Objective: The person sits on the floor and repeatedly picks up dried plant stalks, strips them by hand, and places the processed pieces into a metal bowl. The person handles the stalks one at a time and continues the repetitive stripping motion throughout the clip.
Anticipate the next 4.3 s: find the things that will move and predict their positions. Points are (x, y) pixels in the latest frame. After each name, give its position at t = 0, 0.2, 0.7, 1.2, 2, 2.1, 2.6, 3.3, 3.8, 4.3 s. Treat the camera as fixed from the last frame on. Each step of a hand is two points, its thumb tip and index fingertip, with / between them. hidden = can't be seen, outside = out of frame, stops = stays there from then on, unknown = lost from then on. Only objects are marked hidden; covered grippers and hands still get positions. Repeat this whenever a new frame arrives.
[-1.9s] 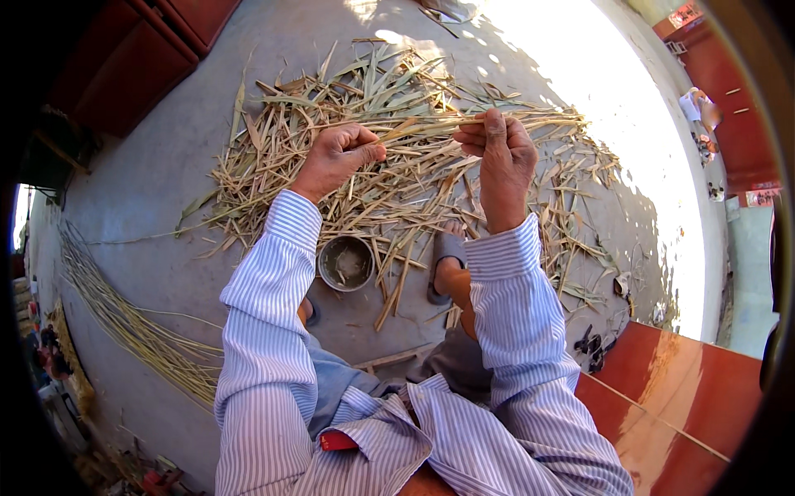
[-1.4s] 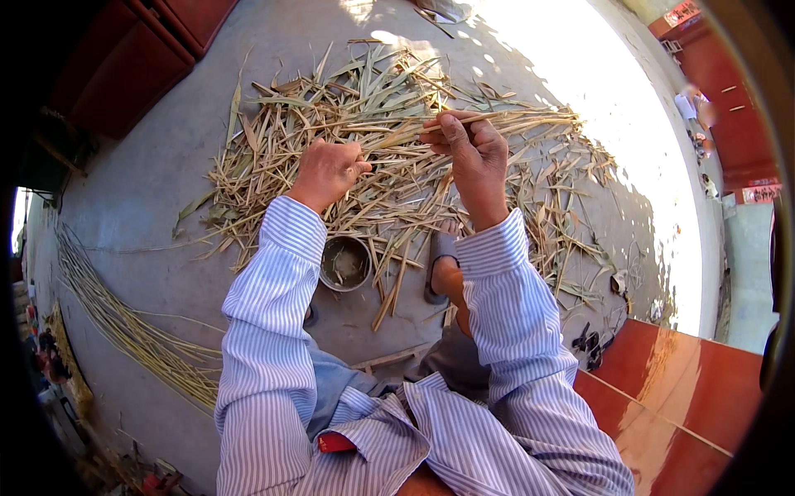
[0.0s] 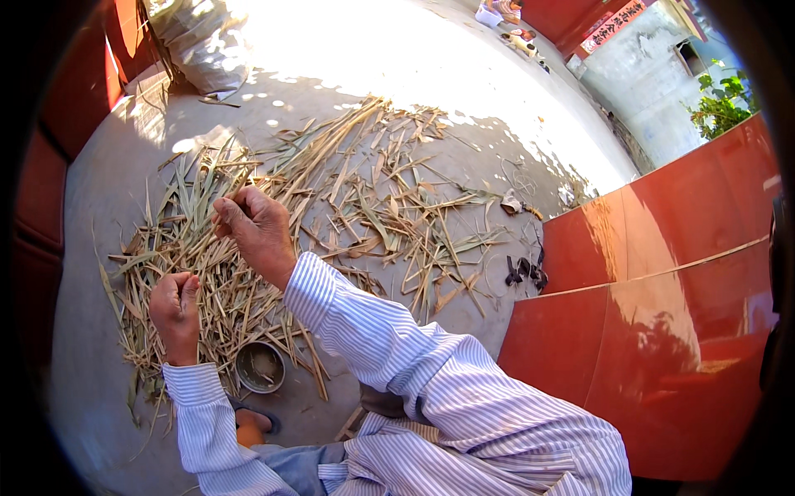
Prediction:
thin dried plant stalk: (205, 258) (201, 256) (179, 298) (173, 383) outside outside hidden hidden hidden hidden
long dried stalk with leaf sheaths: hidden hidden hidden hidden hidden hidden hidden (277, 275) (254, 255) (183, 360)
left hand: (191, 278)/(186, 283) (190, 275)/(183, 277) (187, 296)/(185, 303) (195, 324)/(189, 323) outside outside (173, 485)/(161, 482) (225, 421)/(209, 407) (209, 403)/(188, 388) (169, 393)/(164, 394)
right hand: (220, 203)/(222, 211) (223, 194)/(230, 207) (211, 226)/(206, 225) (252, 195)/(247, 185) (290, 158)/(286, 159) (295, 155)/(291, 156) (310, 188)/(312, 190) (269, 273)/(271, 276) (265, 233)/(260, 235) (190, 328)/(190, 337)

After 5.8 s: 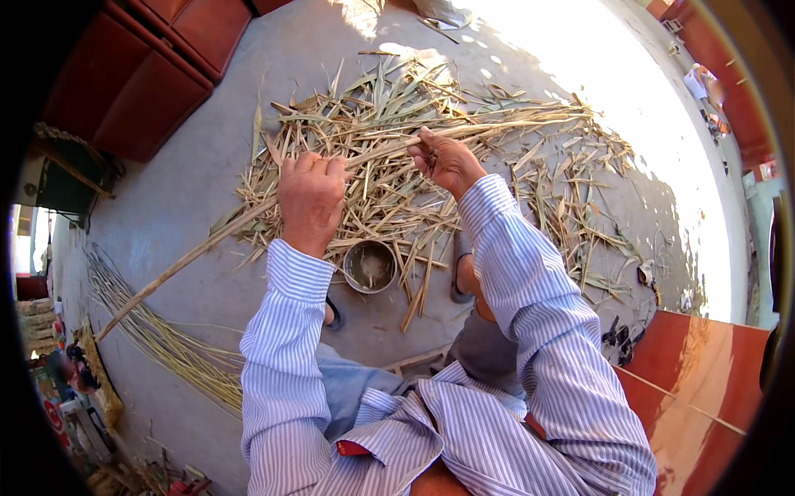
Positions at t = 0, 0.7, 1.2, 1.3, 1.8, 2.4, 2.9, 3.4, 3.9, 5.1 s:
long dried stalk with leaf sheaths: (348, 164) (362, 140) (414, 112) (410, 113) (384, 125) (339, 158) (347, 157) (355, 157) (335, 178) (360, 156)
left hand: (347, 172)/(341, 163) (316, 156)/(303, 157) (213, 197)/(210, 216) (209, 205)/(206, 223) (204, 215)/(201, 232) (307, 191)/(295, 180) (320, 182)/(308, 176) (300, 166)/(293, 168) (329, 177)/(310, 161) (366, 163)/(346, 148)
right hand: (423, 128)/(420, 134) (454, 119)/(449, 123) (494, 86)/(482, 87) (487, 86)/(476, 85) (462, 90)/(450, 94) (471, 85)/(458, 86) (474, 89)/(466, 93) (475, 89)/(467, 95) (470, 89)/(466, 95) (439, 98)/(439, 110)

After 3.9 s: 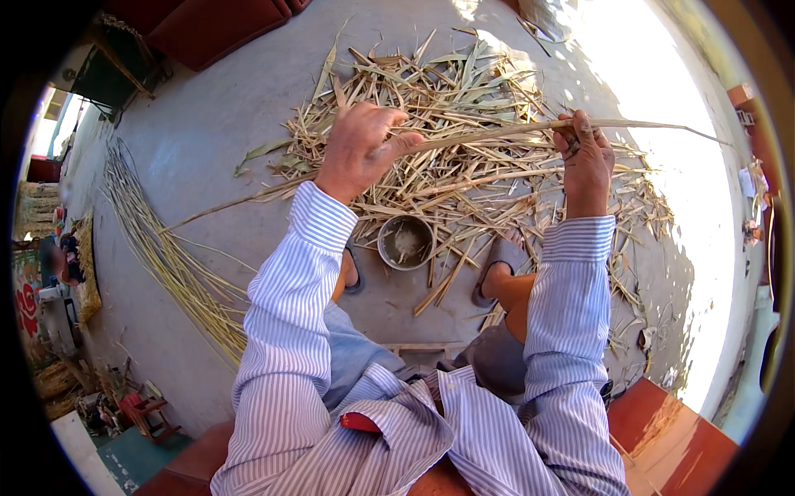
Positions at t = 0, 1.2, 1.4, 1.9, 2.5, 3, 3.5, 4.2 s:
long dried stalk with leaf sheaths: (422, 146) (457, 134) (469, 130) (467, 131) (492, 132) (500, 137) (501, 119) (507, 125)
left hand: (422, 143)/(402, 119) (466, 143)/(447, 120) (479, 138)/(469, 129) (435, 149)/(427, 144) (434, 148)/(429, 140) (406, 102)/(378, 83) (391, 133)/(382, 126) (492, 132)/(484, 118)
right hand: (581, 113)/(574, 117) (551, 109)/(544, 119) (503, 113)/(495, 121) (565, 117)/(558, 116) (570, 122)/(563, 116) (581, 130)/(576, 124) (589, 122)/(581, 116) (550, 120)/(543, 118)

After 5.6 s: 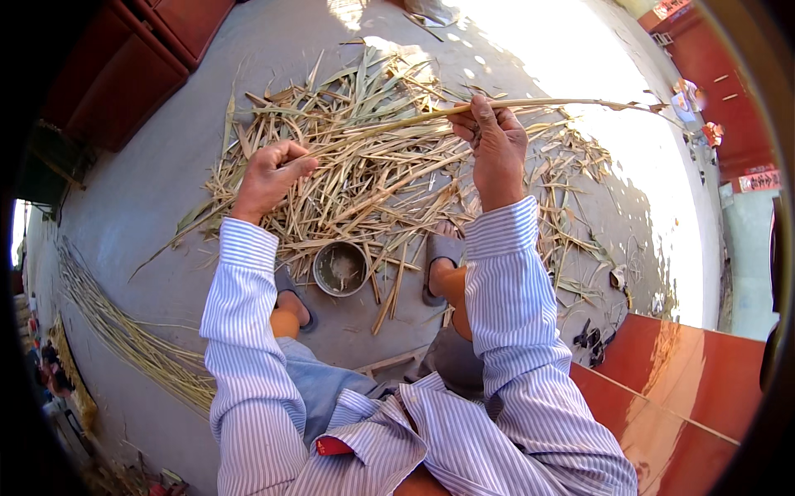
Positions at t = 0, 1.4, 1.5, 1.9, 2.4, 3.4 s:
long dried stalk with leaf sheaths: (391, 125) (403, 134) (402, 136) (381, 150) (394, 136) (375, 128)
left hand: (313, 160)/(308, 159) (368, 152)/(364, 156) (347, 138)/(346, 142) (253, 149)/(237, 146) (328, 167)/(326, 167) (324, 150)/(316, 143)
right hand: (480, 100)/(472, 101) (402, 132)/(400, 138) (399, 131)/(395, 133) (430, 117)/(420, 123) (434, 109)/(425, 115) (448, 111)/(436, 113)

